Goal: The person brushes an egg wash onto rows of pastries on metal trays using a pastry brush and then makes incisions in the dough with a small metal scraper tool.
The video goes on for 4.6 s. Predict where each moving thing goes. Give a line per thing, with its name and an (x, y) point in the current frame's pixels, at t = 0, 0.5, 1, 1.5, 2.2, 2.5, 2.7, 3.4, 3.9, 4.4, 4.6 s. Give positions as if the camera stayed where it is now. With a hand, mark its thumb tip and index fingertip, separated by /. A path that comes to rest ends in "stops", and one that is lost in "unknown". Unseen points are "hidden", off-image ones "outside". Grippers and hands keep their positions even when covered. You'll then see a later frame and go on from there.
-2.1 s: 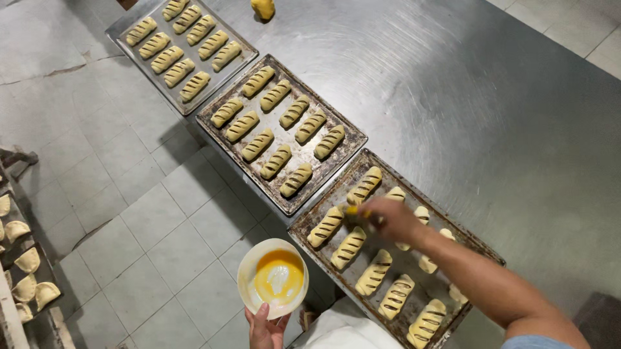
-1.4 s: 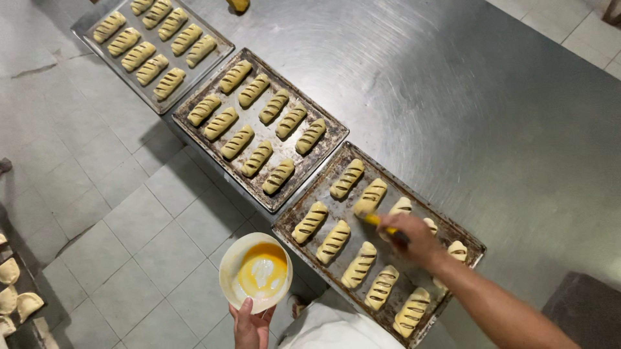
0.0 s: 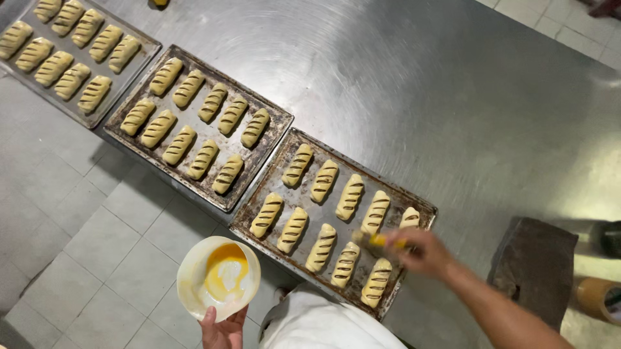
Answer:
white plastic bowl of egg wash: (218, 278) (226, 292) (294, 290) (347, 288) (349, 311) (321, 303) (305, 307) (226, 323) (159, 296) (240, 232) (267, 212)
yellow-handled pastry brush: (380, 240) (405, 205) (302, 287) (401, 237) (425, 281) (430, 222) (400, 189) (348, 171) (348, 111) (288, 214) (486, 140)
left hand: (210, 307)/(207, 287) (219, 320)/(212, 293) (291, 322)/(258, 291) (334, 318)/(313, 289) (327, 330)/(315, 305) (303, 326)/(293, 303) (291, 334)/(279, 311) outside/(219, 329) (162, 321)/(149, 312) (207, 255)/(206, 234) (240, 230)/(238, 205)
right hand: (394, 249)/(386, 244) (399, 218)/(399, 213) (310, 319)/(296, 311) (425, 252)/(423, 245) (468, 292)/(457, 288) (452, 243)/(452, 235) (410, 202)/(409, 197) (355, 199)/(350, 192) (309, 129)/(312, 123) (257, 240)/(270, 216) (293, 239)/(313, 216)

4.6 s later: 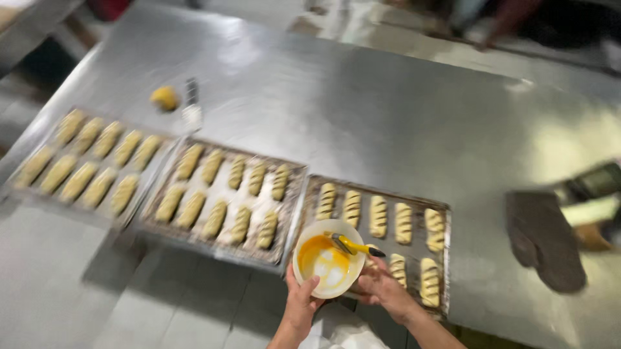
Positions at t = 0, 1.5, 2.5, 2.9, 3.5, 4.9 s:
white plastic bowl of egg wash: (328, 258) hidden (470, 160) stops
yellow lump of topping dough: (165, 98) (209, 112) (330, 193) (391, 236) (455, 306) hidden
smaller yellow piece of topping dough: hidden hidden hidden (381, 217) (450, 248) (480, 267)
left hand: (317, 276)/(298, 259) (211, 112)/(186, 88) (331, 196)/(333, 165) (383, 244)/(393, 208) (453, 265)/(456, 233) (397, 265)/(406, 283)
right hand: (364, 274)/(368, 251) (356, 161)/(365, 159) (326, 172)/(332, 169) (411, 230)/(402, 225) (476, 300)/(469, 296) (405, 291)/(409, 275)

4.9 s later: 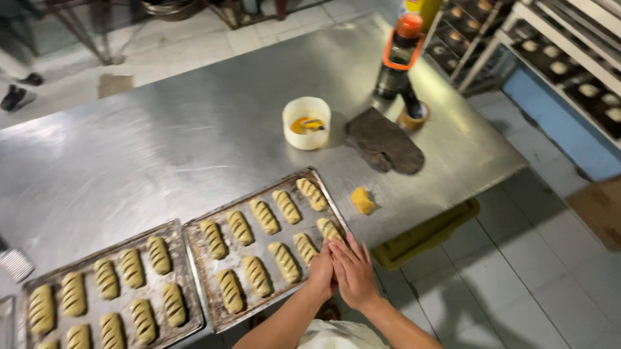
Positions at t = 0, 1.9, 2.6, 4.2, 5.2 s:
yellow lump of topping dough: hidden hidden (323, 296) hidden (370, 226)
flat metal grater with black handle: (11, 260) (11, 260) (11, 260) (57, 201) (346, 234)
left hand: (325, 242)/(340, 251) (249, 316)/(254, 313) (254, 339)/(243, 338) (55, 212)/(49, 205) (365, 255)/(356, 248)
right hand: (336, 264)/(332, 248) (383, 141)/(380, 145) (308, 290)/(302, 290) unknown

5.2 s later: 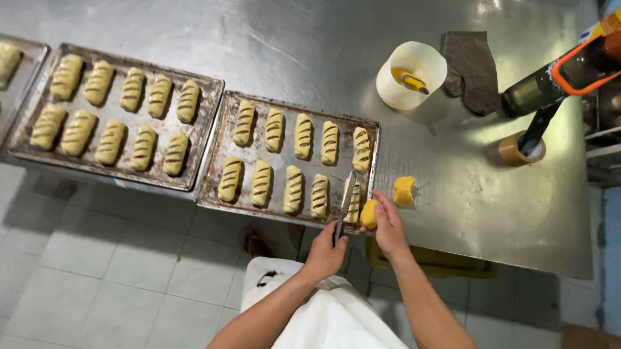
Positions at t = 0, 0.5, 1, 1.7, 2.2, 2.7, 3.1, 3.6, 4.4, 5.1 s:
yellow lump of topping dough: (370, 214) (369, 172) (367, 188) (367, 200) (368, 200) (340, 162) (341, 161) (341, 172) (323, 159) (321, 153)
flat metal grater with black handle: (344, 207) (350, 197) (348, 196) (346, 206) (347, 212) (318, 190) (317, 188) (318, 200) (297, 190) (295, 188)
left hand: (346, 237)/(342, 224) (356, 230)/(346, 209) (354, 222)/(346, 203) (353, 235)/(344, 216) (352, 244)/(344, 224) (328, 219)/(320, 200) (326, 212)/(320, 195) (327, 228)/(319, 210) (308, 216)/(301, 198) (305, 218)/(302, 202)
right hand: (378, 204)/(372, 195) (372, 167)/(373, 165) (368, 162)/(370, 160) (368, 177)/(371, 174) (369, 187)/(372, 183) (342, 161)/(344, 158) (340, 154)/(343, 152) (339, 167)/(343, 165) (322, 154)/(326, 152) (319, 156)/(324, 155)

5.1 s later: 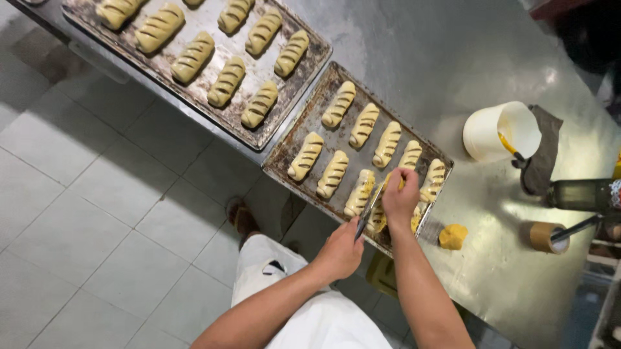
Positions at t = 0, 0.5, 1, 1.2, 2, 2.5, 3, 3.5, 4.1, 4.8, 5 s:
yellow lump of topping dough: (393, 181) (387, 212) (391, 187) (392, 175) (377, 202) (382, 200) (396, 221) (374, 257) (357, 198) (371, 182) (354, 214)
flat metal grater with black handle: (369, 208) (370, 218) (362, 215) (367, 204) (364, 208) (359, 219) (356, 220) (332, 226) (340, 212) (342, 202) (340, 211)
left hand: (360, 240)/(357, 221) (359, 247)/(355, 224) (355, 241)/(351, 220) (356, 234)/(353, 214) (353, 235)/(351, 216) (347, 251)/(345, 230) (347, 248)/(346, 226) (323, 257)/(322, 235) (332, 239)/(329, 216) (333, 229)/(331, 210) (330, 237)/(329, 216)
right hand: (391, 185)/(393, 184) (391, 190)/(393, 189) (388, 199)/(387, 198) (390, 176)/(391, 176) (386, 181)/(387, 182) (383, 201)/(382, 202) (414, 219)/(400, 212) (377, 249)/(380, 239) (362, 187)/(365, 185) (367, 179)/(370, 181) (362, 187)/(364, 190)

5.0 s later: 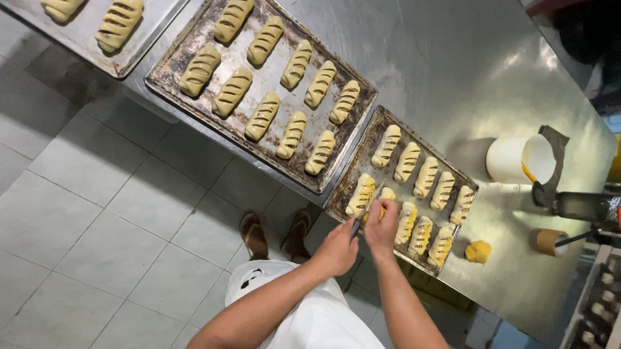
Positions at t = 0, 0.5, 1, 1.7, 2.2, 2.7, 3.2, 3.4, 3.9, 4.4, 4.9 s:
yellow lump of topping dough: (375, 213) (383, 204) (414, 159) (414, 148) (407, 178) (414, 181) (422, 183) (423, 186) (425, 194) (442, 164) (423, 194)
flat metal grater with black handle: (364, 211) (358, 223) (392, 173) (391, 166) (392, 181) (414, 177) (411, 181) (406, 183) (421, 190) (422, 180) (416, 196)
left hand: (356, 237)/(352, 217) (349, 255)/(344, 233) (383, 199)/(378, 180) (382, 195)/(377, 179) (383, 204)/(377, 188) (406, 204)/(403, 189) (402, 207)/(398, 190) (400, 208)/(395, 190) (410, 216)/(405, 197) (412, 206)/(407, 190) (409, 221)/(404, 202)
right hand: (382, 187)/(383, 190) (383, 200)/(384, 202) (415, 151)/(416, 154) (410, 147)/(409, 151) (409, 159)/(408, 161) (434, 159)/(434, 160) (425, 161)/(423, 163) (425, 164)/(422, 167) (440, 178)/(436, 180) (439, 161)/(436, 164) (435, 172)/(434, 175)

